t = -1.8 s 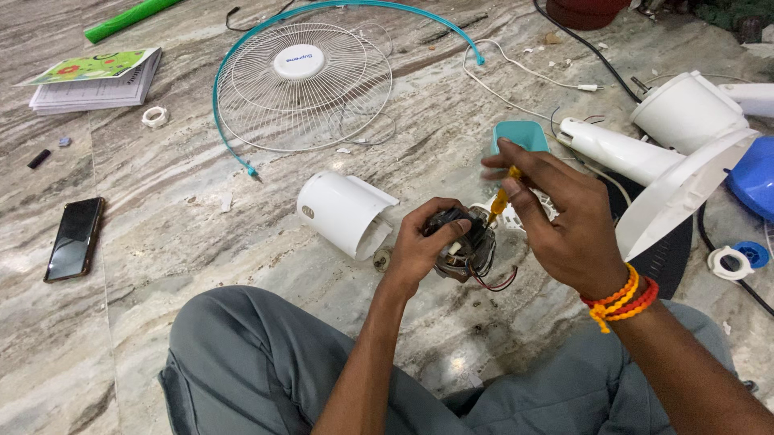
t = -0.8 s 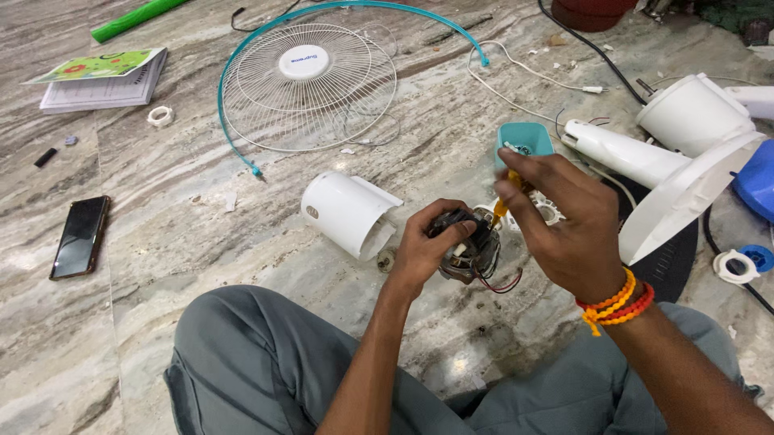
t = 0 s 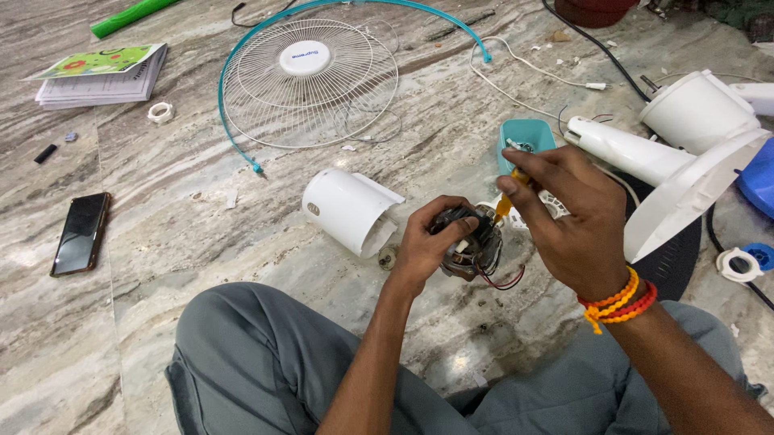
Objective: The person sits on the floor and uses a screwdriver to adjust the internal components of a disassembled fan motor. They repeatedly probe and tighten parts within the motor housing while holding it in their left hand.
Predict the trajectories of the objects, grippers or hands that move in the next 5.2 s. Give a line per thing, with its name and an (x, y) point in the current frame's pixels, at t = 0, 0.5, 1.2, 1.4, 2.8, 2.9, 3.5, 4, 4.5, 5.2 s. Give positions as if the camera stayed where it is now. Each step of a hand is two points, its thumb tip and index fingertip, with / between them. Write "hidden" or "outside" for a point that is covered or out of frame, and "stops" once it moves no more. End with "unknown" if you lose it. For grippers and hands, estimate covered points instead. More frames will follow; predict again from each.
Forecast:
yellow-handled screwdriver: (507, 198) (510, 195) (506, 187) (500, 185) (484, 177) (490, 179) (497, 184) stops
left hand: (475, 220)/(473, 210) (467, 217)/(466, 205) (467, 217)/(467, 206) (468, 218)/(467, 207) (468, 218)/(467, 207) (469, 219)/(467, 208) (462, 215)/(463, 204) stops
right hand: (501, 183)/(505, 149) (515, 188)/(517, 139) (508, 179)/(517, 151) (503, 175)/(506, 148) (473, 182)/(481, 145) (474, 179)/(491, 144) (483, 178)/(487, 148) (485, 182)/(503, 146) (494, 176)/(496, 141) (494, 172)/(510, 126)

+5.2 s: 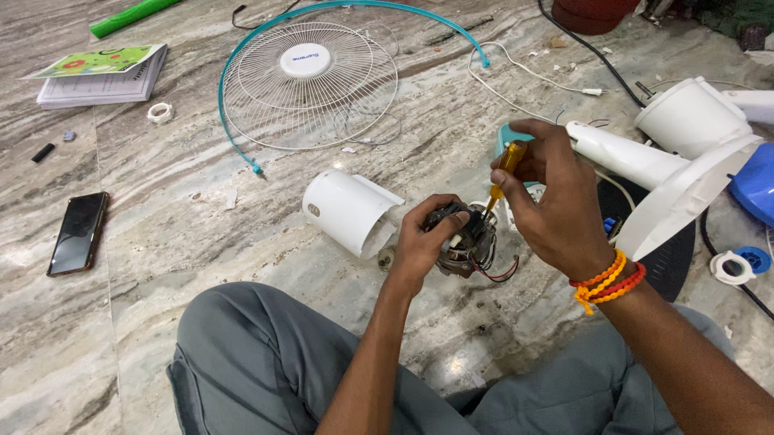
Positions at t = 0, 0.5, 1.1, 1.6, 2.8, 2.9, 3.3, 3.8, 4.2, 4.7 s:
fan motor with black gearbox and wires: (464, 240) (464, 241) (466, 241) (469, 241) (476, 267) (477, 267) (473, 264) (469, 263) (474, 243) (467, 220)
yellow-handled screwdriver: (502, 180) (549, 180) (512, 223) (517, 224) (537, 260) (537, 260) (537, 273) (514, 282) (519, 292) (490, 287)
left hand: (464, 214)/(462, 204) (462, 215)/(463, 205) (467, 214)/(465, 204) (467, 216)/(466, 205) (448, 228)/(443, 224) (447, 228)/(443, 223) (441, 227)/(438, 224) (434, 227)/(435, 226) (453, 209)/(450, 202) (495, 233)/(442, 176)
right hand: (497, 172)/(513, 126) (517, 192)/(522, 186) (489, 236)/(488, 223) (494, 234)/(489, 226) (534, 276)/(536, 264) (538, 274)/(533, 257) (526, 279)/(528, 269) (500, 291)/(498, 301) (509, 277)/(498, 280) (483, 266)/(474, 267)

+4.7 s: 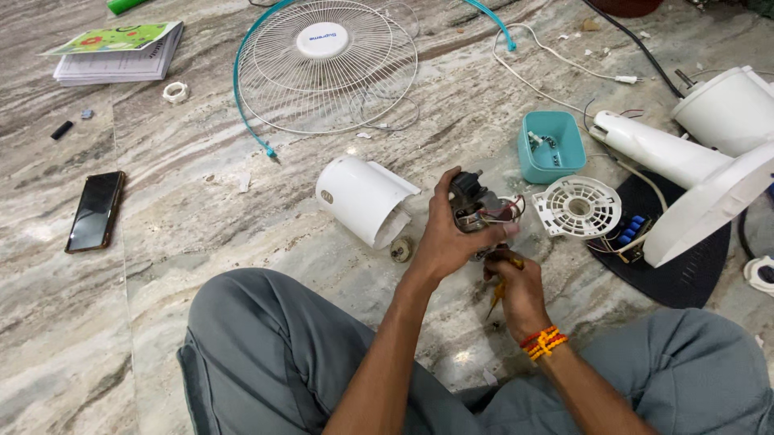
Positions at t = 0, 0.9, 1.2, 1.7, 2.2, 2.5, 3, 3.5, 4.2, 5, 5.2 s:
fan motor with black gearbox and wires: (480, 215) (476, 216) (485, 231) (479, 233) (484, 238) (488, 246) (485, 249) (481, 247) (478, 244) (478, 239) (484, 242)
yellow-handled screwdriver: (502, 284) (555, 258) (519, 287) (543, 261) (544, 204) (533, 213) (520, 221) (516, 224) (520, 230) (525, 234) (535, 200)
left hand: (509, 231)/(457, 170) (503, 233)/(475, 180) (510, 256)/(498, 205) (503, 262)/(441, 187) (503, 270)/(448, 197) (505, 280)/(459, 202) (501, 281)/(462, 209) (501, 280)/(460, 211) (500, 267)/(461, 207) (501, 259)/(460, 221) (505, 269)/(464, 224)
right hand: (495, 262)/(486, 263) (536, 260)/(534, 259) (515, 306)/(519, 293) (534, 270)/(540, 255) (522, 219)/(523, 208) (501, 229)/(536, 228) (495, 240)/(519, 219) (486, 245)/(513, 229) (491, 252)/(514, 239) (507, 261)/(515, 241) (517, 214)/(509, 204)

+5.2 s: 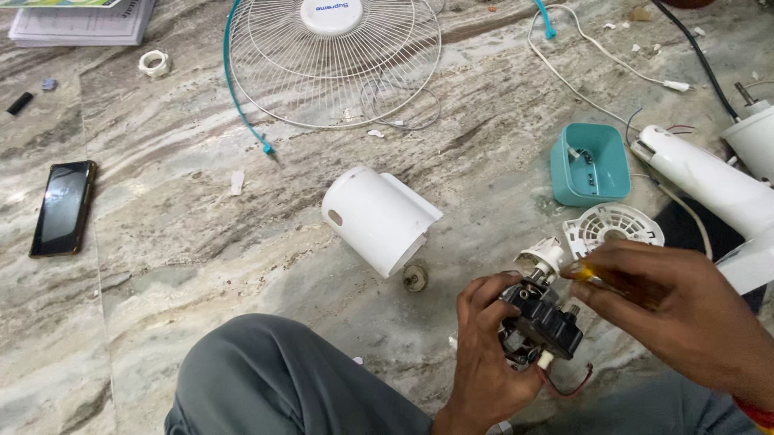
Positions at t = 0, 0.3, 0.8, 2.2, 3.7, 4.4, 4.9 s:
yellow-handled screwdriver: (605, 279) (569, 279) (554, 277) (539, 258) (594, 277) (587, 279) (574, 285)
right hand: (581, 296)/(567, 274) (556, 300)/(555, 290) (547, 300)/(528, 294) (537, 303)/(542, 289) (615, 291)/(608, 262) (619, 295)/(590, 268) (609, 311)/(572, 277)

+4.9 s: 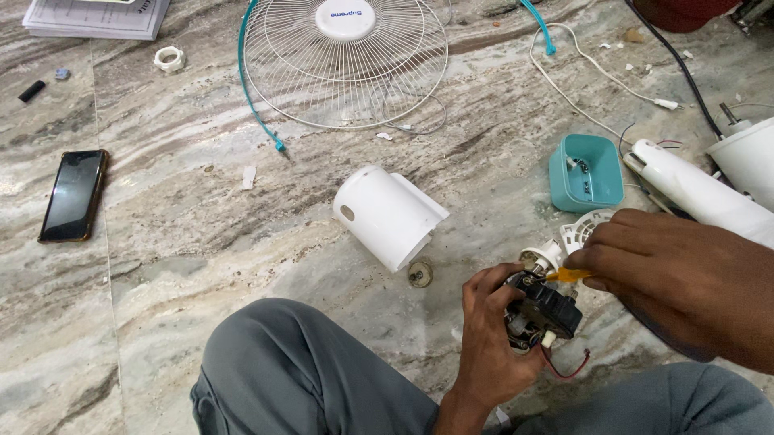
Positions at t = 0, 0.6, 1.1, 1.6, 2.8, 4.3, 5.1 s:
right hand: (603, 297)/(570, 267) (589, 304)/(576, 272) (594, 309)/(585, 271) (595, 306)/(591, 273) (600, 291)/(585, 262) (610, 282)/(610, 265) (597, 289)/(595, 261)

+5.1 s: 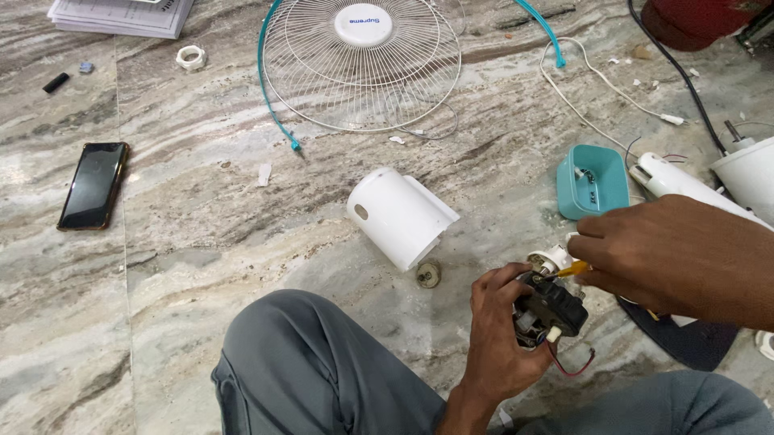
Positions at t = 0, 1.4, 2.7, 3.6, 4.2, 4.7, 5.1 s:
yellow-handled screwdriver: (576, 268) (569, 277) (558, 278) (570, 282) (579, 286) (575, 284) (582, 287)
right hand: (602, 289)/(600, 263) (609, 282)/(590, 266) (613, 286)/(616, 284) (623, 288)/(604, 266) (600, 299)/(604, 287) (599, 295)/(620, 299) (610, 307)/(610, 289)

